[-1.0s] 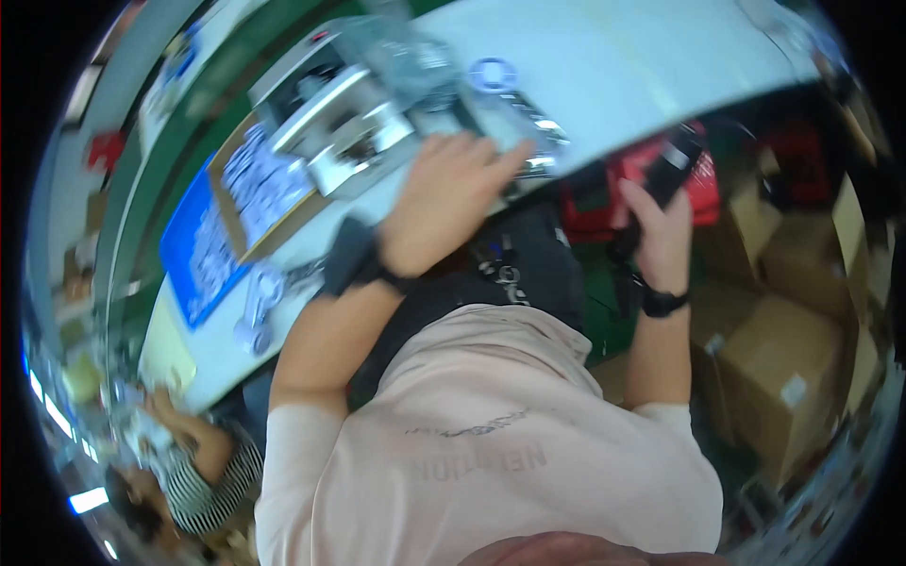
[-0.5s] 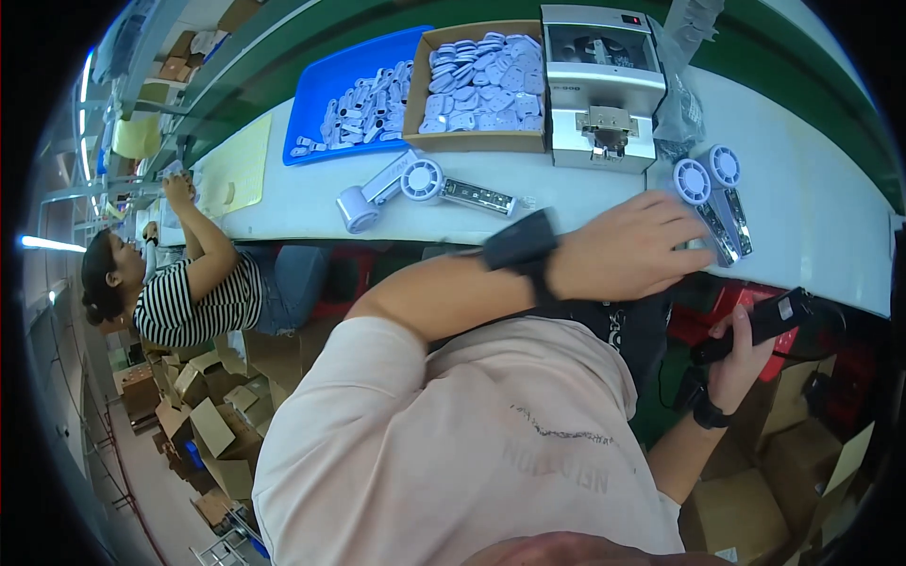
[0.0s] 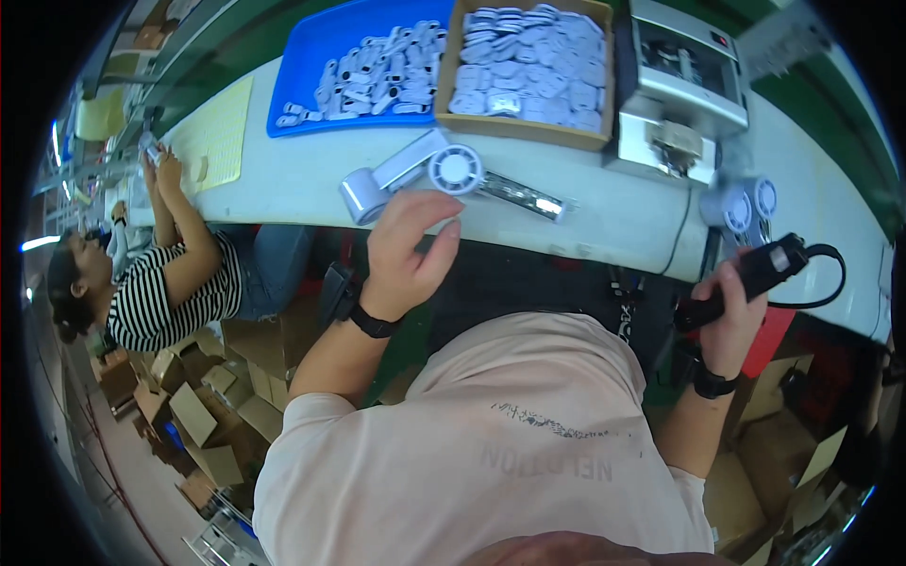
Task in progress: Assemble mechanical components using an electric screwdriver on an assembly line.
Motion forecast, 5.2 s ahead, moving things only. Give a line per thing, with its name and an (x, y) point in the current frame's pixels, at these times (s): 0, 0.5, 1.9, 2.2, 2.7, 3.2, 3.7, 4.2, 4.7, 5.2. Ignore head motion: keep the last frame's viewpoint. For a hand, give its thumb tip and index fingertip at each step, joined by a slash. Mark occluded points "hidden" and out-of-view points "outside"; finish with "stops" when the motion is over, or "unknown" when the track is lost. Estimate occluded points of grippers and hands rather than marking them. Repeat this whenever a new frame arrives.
black electric screwdriver: (747, 277) (828, 267) (805, 242) stops
lavender handheld fan with open handle: (493, 184) (493, 184) (493, 184) (493, 184) (493, 184) (493, 184) (514, 195) (515, 191) (512, 188) (529, 194)
flat lavender cover plate: hidden hidden hidden hidden hidden hidden hidden hidden (474, 72) (544, 252)
left hand: (454, 226)/(456, 208) (406, 231)/(401, 208) (398, 238)/(428, 230) (376, 266)/(422, 248) (382, 249)/(441, 234) (407, 262)/(430, 257) (456, 232)/(458, 201) (480, 73)/(486, 56) (469, 80)/(472, 73) (532, 262)/(529, 254)
right hand: (727, 269)/(738, 248) (833, 242)/(828, 246) (640, 324)/(637, 278) (429, 327)/(393, 301) (423, 328)/(393, 307) (483, 271)/(470, 239) (574, 234)/(582, 206) (575, 227)/(584, 203) (578, 226)/(586, 202) (561, 288)/(573, 245)

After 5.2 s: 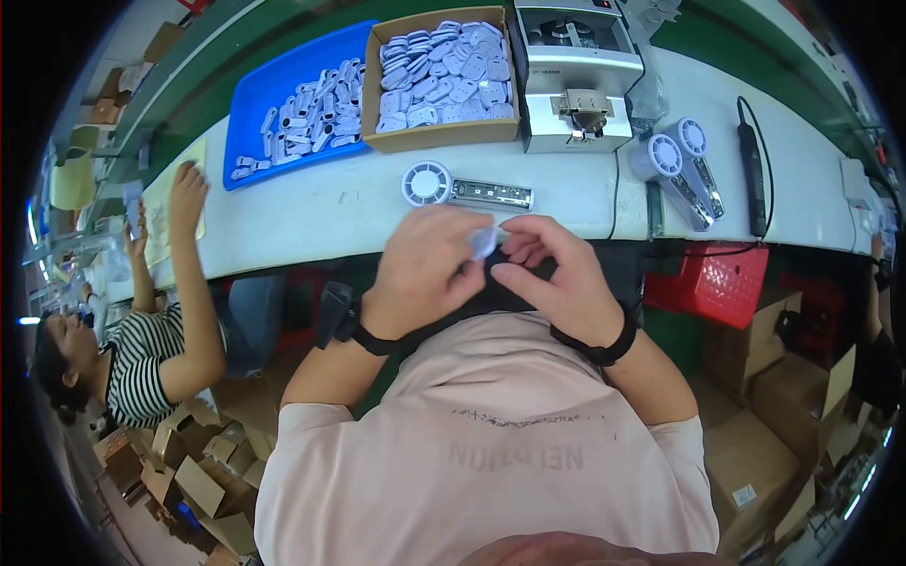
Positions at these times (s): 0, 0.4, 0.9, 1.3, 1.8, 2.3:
flat lavender cover plate: (484, 241) (473, 187) (536, 215) (558, 217) hidden hidden
small lavender panel with dark circle: hidden hidden (326, 134) (324, 128) (403, 188) (470, 238)
left hand: (475, 253)/(469, 244) (458, 212)/(445, 198) (329, 139)/(323, 125) (327, 140)/(325, 122) (415, 192)/(402, 167) (471, 257)/(462, 215)
right hand: (510, 273)/(512, 230) (511, 228)/(507, 187) (535, 221)/(536, 197) (562, 230)/(564, 206) (517, 247)/(516, 211) (499, 245)/(490, 223)

